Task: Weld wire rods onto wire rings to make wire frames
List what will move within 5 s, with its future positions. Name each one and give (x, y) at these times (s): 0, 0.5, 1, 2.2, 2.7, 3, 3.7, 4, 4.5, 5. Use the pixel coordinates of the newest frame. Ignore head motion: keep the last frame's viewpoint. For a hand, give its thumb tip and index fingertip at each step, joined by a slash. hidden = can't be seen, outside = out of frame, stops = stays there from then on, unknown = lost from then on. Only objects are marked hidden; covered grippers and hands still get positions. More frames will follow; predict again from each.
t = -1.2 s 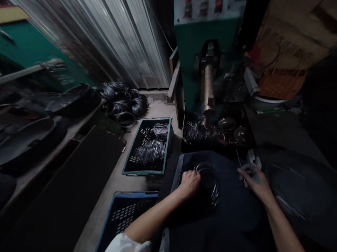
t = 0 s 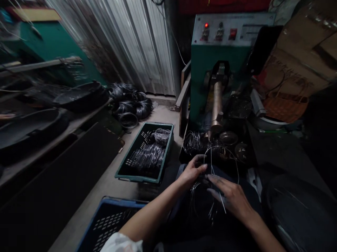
wire ring: (221, 168) (222, 166) (223, 161) (210, 135) (205, 177) (205, 179) (203, 170) (203, 167) (203, 162) (201, 142)
straight wire rod: (212, 165) (212, 162) (213, 159) (203, 134) (195, 174) (195, 177) (193, 168) (193, 165) (194, 162) (193, 141)
straight wire rod: (222, 200) (224, 197) (226, 193) (226, 166) (240, 203) (213, 181) (211, 171) (212, 167) (212, 163) (208, 141)
left hand: (209, 165)/(206, 157) (209, 164)/(207, 155) (210, 161)/(207, 152) (205, 131)/(203, 130) (200, 164)/(198, 167) (200, 167)/(197, 169) (197, 158)/(195, 161) (197, 155)/(195, 158) (196, 151)/(195, 155) (197, 135)/(194, 138)
right hand: (213, 189)/(207, 177) (216, 186)/(208, 176) (217, 183)/(209, 172) (215, 152)/(212, 153) (232, 184)/(230, 175) (217, 205)/(210, 178) (215, 193)/(208, 169) (215, 189)/(208, 165) (215, 183)/(208, 160) (218, 148)/(218, 136)

